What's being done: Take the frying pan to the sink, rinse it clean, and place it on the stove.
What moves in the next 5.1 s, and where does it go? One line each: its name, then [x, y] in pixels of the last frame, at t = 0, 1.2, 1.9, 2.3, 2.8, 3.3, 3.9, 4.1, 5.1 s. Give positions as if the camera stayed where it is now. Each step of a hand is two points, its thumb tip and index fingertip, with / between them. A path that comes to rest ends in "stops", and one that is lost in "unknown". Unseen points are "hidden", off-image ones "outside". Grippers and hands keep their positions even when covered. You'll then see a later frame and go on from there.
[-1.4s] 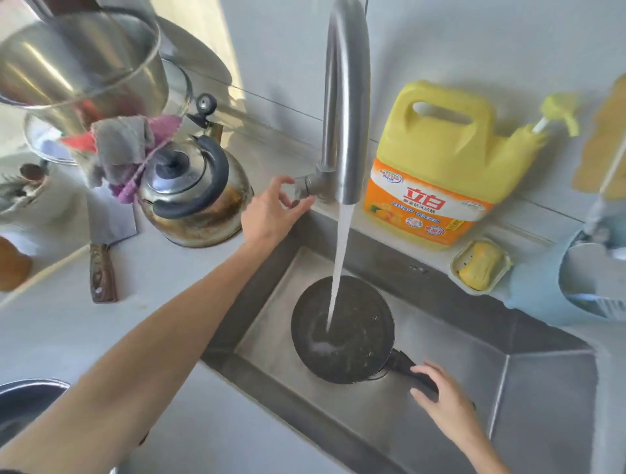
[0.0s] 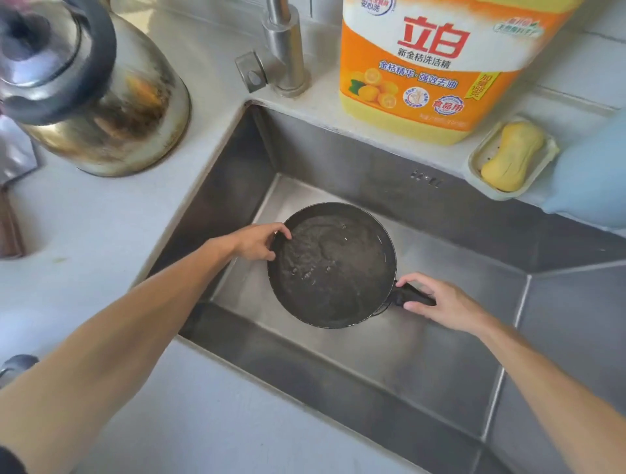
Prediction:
black frying pan: [332, 265] [418, 196] [488, 268] hidden hidden hidden hidden hidden hidden
left hand: [271, 259]/[290, 241] [267, 207]/[265, 175] [268, 208]/[301, 153] [342, 290]/[431, 245] unknown
right hand: [405, 306]/[398, 289] [603, 282]/[583, 251] outside unknown

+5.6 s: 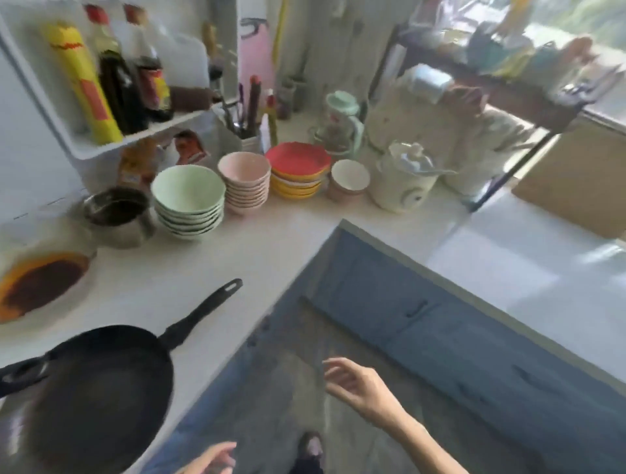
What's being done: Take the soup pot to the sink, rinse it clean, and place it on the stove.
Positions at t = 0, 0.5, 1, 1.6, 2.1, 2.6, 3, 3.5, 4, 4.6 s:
right hand: [327, 389]/[322, 369] outside outside outside outside outside outside outside outside outside

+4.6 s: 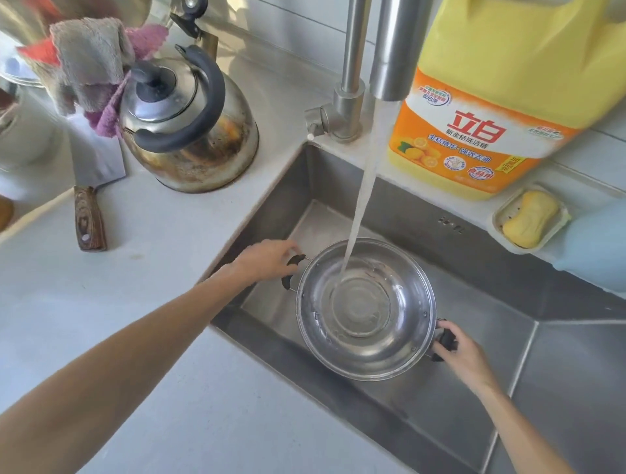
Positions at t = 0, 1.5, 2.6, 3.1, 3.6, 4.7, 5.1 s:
steel soup pot with two black handles: [366, 309] [377, 286] [379, 296] [374, 291] [377, 277] [380, 285] [381, 280]
left hand: [298, 265]/[300, 254] [286, 260]/[301, 238] [288, 281]/[296, 257] [282, 280]/[291, 256] [280, 268]/[284, 250] [292, 260]/[290, 265] [292, 268]/[295, 260]
right hand: [432, 347]/[429, 330] [456, 332]/[456, 318] [467, 332]/[465, 310] [457, 336]/[456, 322] [460, 325]/[462, 312] [468, 309]/[466, 309] [472, 312]/[469, 304]

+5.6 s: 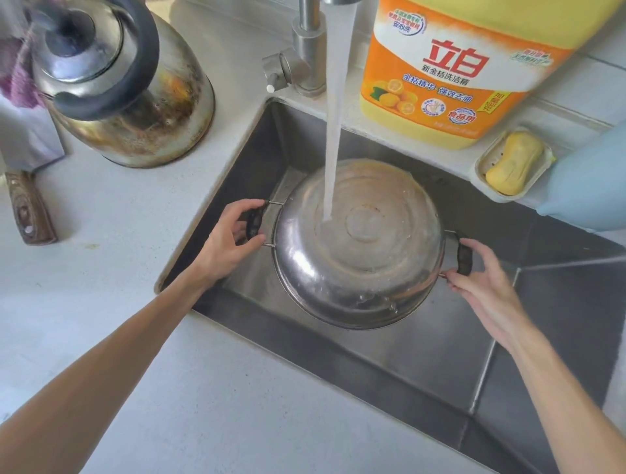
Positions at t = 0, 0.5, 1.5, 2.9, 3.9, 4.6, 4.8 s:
steel soup pot with two black handles: [359, 243] [362, 237] [354, 237] [363, 241] [358, 252] [361, 257] [358, 265]
left hand: [264, 239]/[264, 205] [259, 245]/[268, 217] [251, 244]/[261, 225] [259, 229]/[261, 221] [256, 238]/[260, 219] [272, 249]/[271, 227] [279, 252]/[279, 232]
right hand: [446, 275]/[458, 238] [461, 262]/[462, 231] [450, 269]/[448, 241] [453, 262]/[449, 254] [475, 267]/[459, 246] [444, 292]/[446, 261] [431, 301]/[434, 273]

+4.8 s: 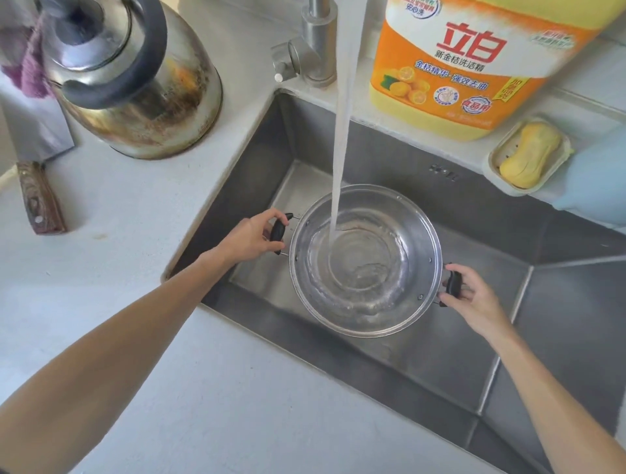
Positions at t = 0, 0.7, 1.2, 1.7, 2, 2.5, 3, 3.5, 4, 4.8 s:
steel soup pot with two black handles: [366, 261] [366, 272] [366, 271] [365, 268] [372, 262] [453, 217] outside [533, 418] hidden hidden
left hand: [285, 247]/[286, 227] [287, 67]/[275, 61] [293, 77]/[295, 74] [290, 253]/[295, 240] [286, 247]/[297, 233] [264, 210]/[268, 193] [291, 154]/[296, 95] [340, 253]/[345, 226] unknown
right hand: [440, 299]/[443, 270] [438, 309]/[439, 280] [436, 305]/[439, 276] [442, 299]/[442, 280] [450, 300]/[450, 280] [616, 303]/[617, 296] outside outside unknown

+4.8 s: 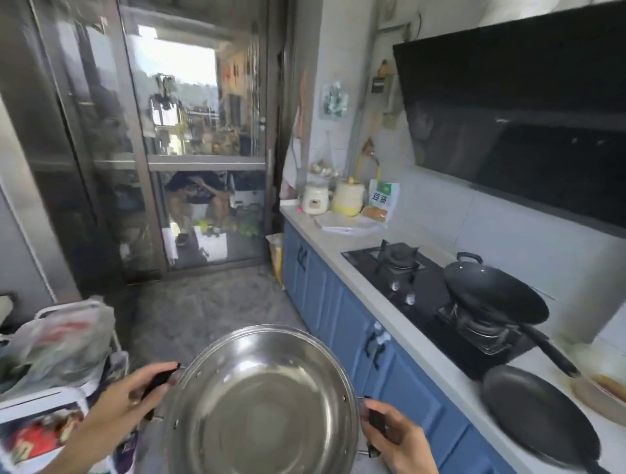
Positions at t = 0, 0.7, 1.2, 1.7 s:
steel soup pot with two black handles: [261, 415] [313, 261] [329, 242] hidden
left hand: [163, 396]/[176, 376] [277, 238]/[283, 233] [306, 223]/[312, 220] unknown
right hand: [351, 439]/[358, 417] [354, 279]/[355, 270] [353, 259]/[358, 257] unknown

